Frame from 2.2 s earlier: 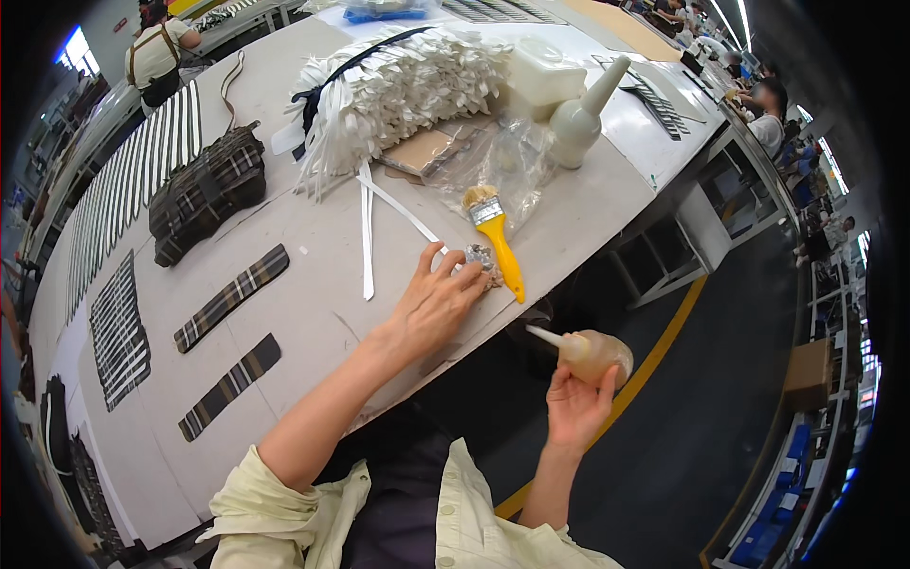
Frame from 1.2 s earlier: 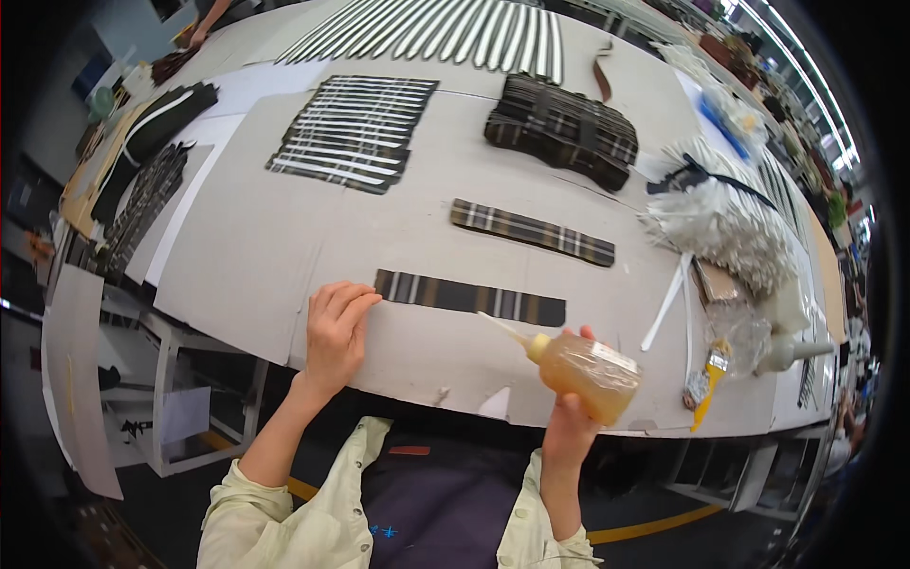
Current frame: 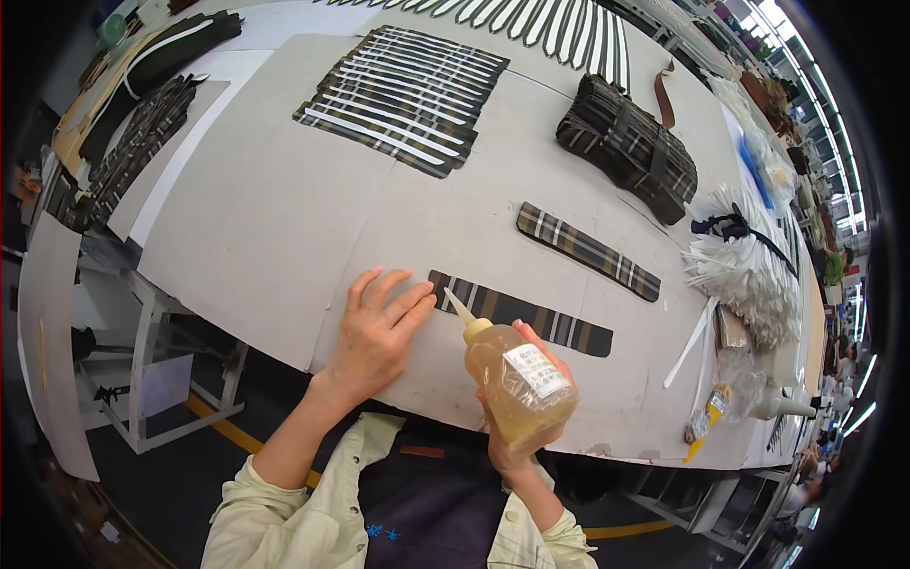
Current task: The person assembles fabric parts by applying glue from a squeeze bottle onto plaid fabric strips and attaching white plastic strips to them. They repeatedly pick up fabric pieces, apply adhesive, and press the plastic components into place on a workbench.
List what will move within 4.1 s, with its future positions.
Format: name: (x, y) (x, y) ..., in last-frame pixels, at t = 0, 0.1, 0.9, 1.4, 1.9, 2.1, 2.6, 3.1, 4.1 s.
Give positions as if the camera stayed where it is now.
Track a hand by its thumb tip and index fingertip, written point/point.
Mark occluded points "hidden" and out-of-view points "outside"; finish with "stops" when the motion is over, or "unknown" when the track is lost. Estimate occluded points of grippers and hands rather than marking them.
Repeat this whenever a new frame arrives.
amber glue squeeze bottle: (518, 384) (522, 376) (515, 388) (551, 404) (600, 418) (604, 422) (759, 466) (746, 461) (728, 458)
white plastic strip: (705, 356) (705, 356) (705, 356) (705, 356) (705, 356) (705, 356) (705, 356) (705, 356) (694, 371)
left hand: (403, 319)/(427, 298) (402, 320)/(427, 298) (403, 320)/(426, 300) (398, 319)/(424, 299) (398, 316)/(422, 297) (396, 313)/(420, 294) (393, 312)/(410, 292) (530, 418)/(532, 357) outside/(687, 558)
right hand: (473, 382)/(532, 328) (476, 380)/(546, 327) (461, 388)/(524, 343) (510, 403)/(575, 370) (576, 411)/(631, 399) (578, 415)/(636, 405) (753, 466)/(779, 474) (754, 467)/(760, 443) (697, 324)/(701, 323)

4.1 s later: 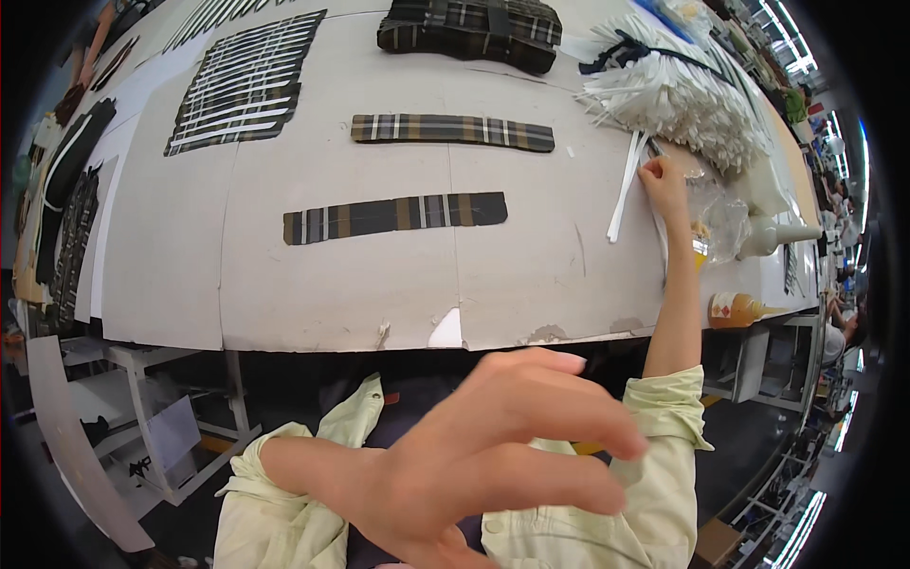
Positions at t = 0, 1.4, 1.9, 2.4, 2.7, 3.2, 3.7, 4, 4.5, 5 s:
white plastic strip: (658, 220) (397, 232) (395, 223) (393, 223) (392, 222) stops
left hand: outside/(651, 480) (298, 240)/(297, 240) (297, 234)/(293, 235) (297, 236)/(293, 238) (296, 236)/(293, 237) (296, 234)/(293, 234) (281, 228)/(281, 219) (421, 253)/(434, 216) (456, 247)/(470, 213) (429, 257)/(439, 219)
right hand: (639, 169)/(645, 168) (503, 220)/(503, 225) (495, 208)/(503, 215) (494, 211)/(502, 214) (492, 210)/(503, 213) (492, 209)/(502, 212) (488, 205)/(498, 208) (486, 205)/(496, 209) (525, 201)/(526, 197) (513, 227)/(497, 208)

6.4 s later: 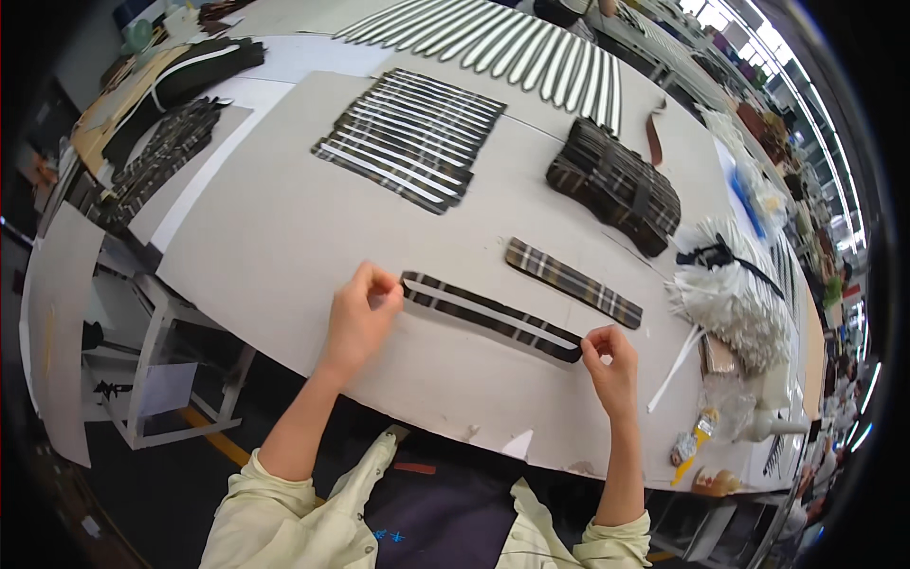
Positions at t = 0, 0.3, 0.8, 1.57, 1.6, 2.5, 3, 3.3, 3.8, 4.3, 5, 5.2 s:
amber glue squeeze bottle: (715, 482) (715, 482) (715, 482) (715, 482) (715, 482) (715, 482) (715, 482) (715, 482) (725, 465) (555, 405) (539, 420) (561, 407)
plaid fabric strip: (492, 316) (390, 219) (374, 188) stops
white plastic strip: (492, 314) (389, 217) (373, 183) stops
plaid fabric strip: (574, 282) (574, 282) (574, 282) (574, 282) (579, 285) (656, 358) (532, 357) (530, 367) stops
left hand: (396, 289)/(387, 288) (299, 190)/(293, 187) (302, 155)/(297, 148) (289, 152)/(290, 147) (287, 149)/(288, 145) (590, 334)/(586, 306) (463, 320)/(464, 306) (452, 317)/(452, 305) (442, 324)/(441, 308) (428, 360)/(444, 343) (436, 365)/(445, 345) (436, 365)/(445, 345)
right hand: (582, 344)/(587, 344) (485, 244)/(491, 242) (451, 211)/(454, 207) (513, 240)/(516, 236) (519, 247)/(522, 243) (675, 351)/(669, 346) (583, 375)/(590, 359) (720, 484)/(722, 458) (722, 481)/(726, 453) (529, 425)/(580, 384) (511, 417)/(568, 387) (537, 420)/(588, 384)

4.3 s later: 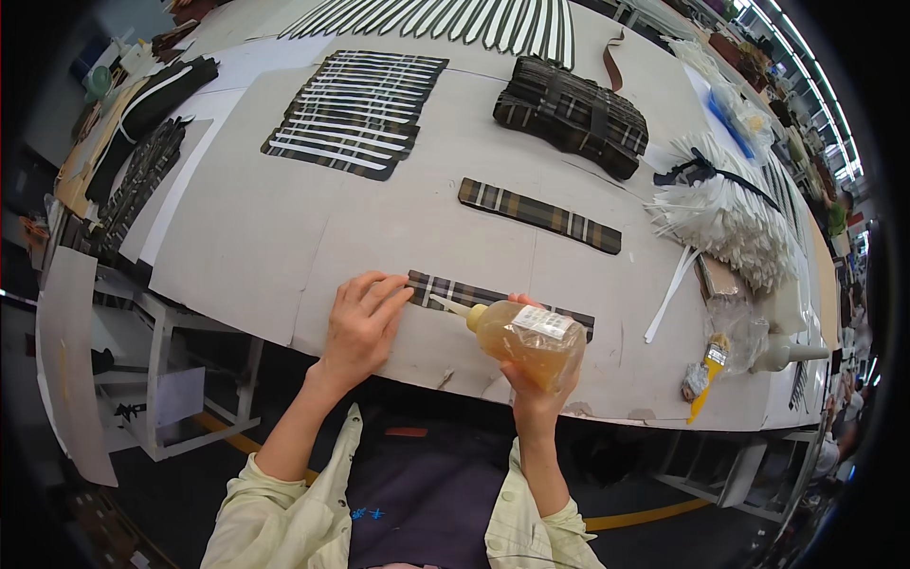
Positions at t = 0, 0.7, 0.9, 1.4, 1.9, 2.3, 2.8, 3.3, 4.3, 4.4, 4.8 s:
amber glue squeeze bottle: (526, 339) (509, 357) (533, 340) (484, 368) (501, 391) (553, 399) (579, 402) (625, 367) (439, 396) (432, 393) (467, 393)
right hand: (498, 362)/(551, 313) (476, 355)/(538, 317) (504, 355)/(563, 314) (453, 372)/(505, 331) (457, 410)/(526, 373) (513, 408)/(582, 386) (557, 401)/(608, 400) (625, 379)/(641, 344) (430, 398)/(456, 379) (424, 397)/(446, 377) (431, 406)/(486, 382)

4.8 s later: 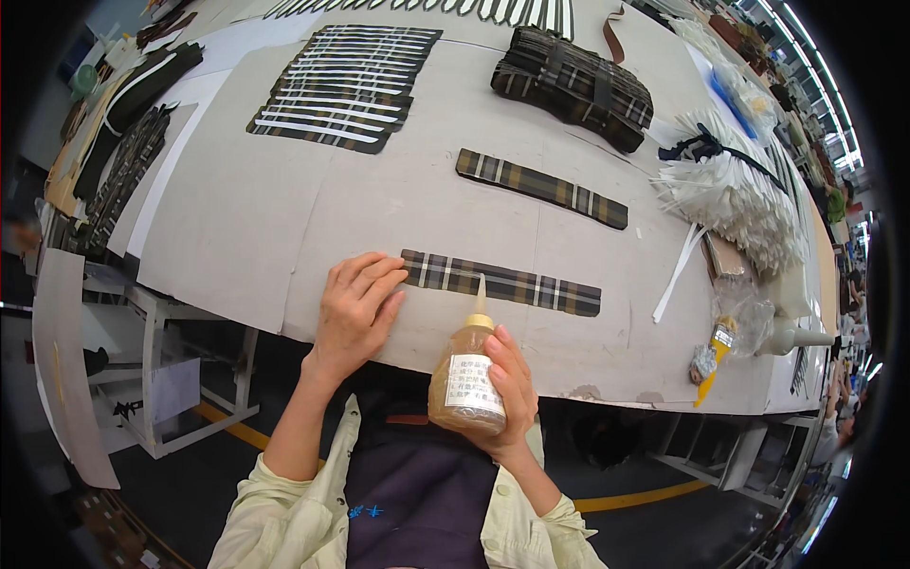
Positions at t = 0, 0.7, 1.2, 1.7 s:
amber glue squeeze bottle: (471, 380) (621, 382) (781, 412) (754, 396)
left hand: (398, 295)/(401, 274) (388, 290)/(395, 273) (369, 274)/(376, 250) (343, 262)/(343, 251)
right hand: (432, 393)/(492, 367) (611, 401)/(647, 375) (781, 426)/(787, 397) (727, 319)/(720, 298)

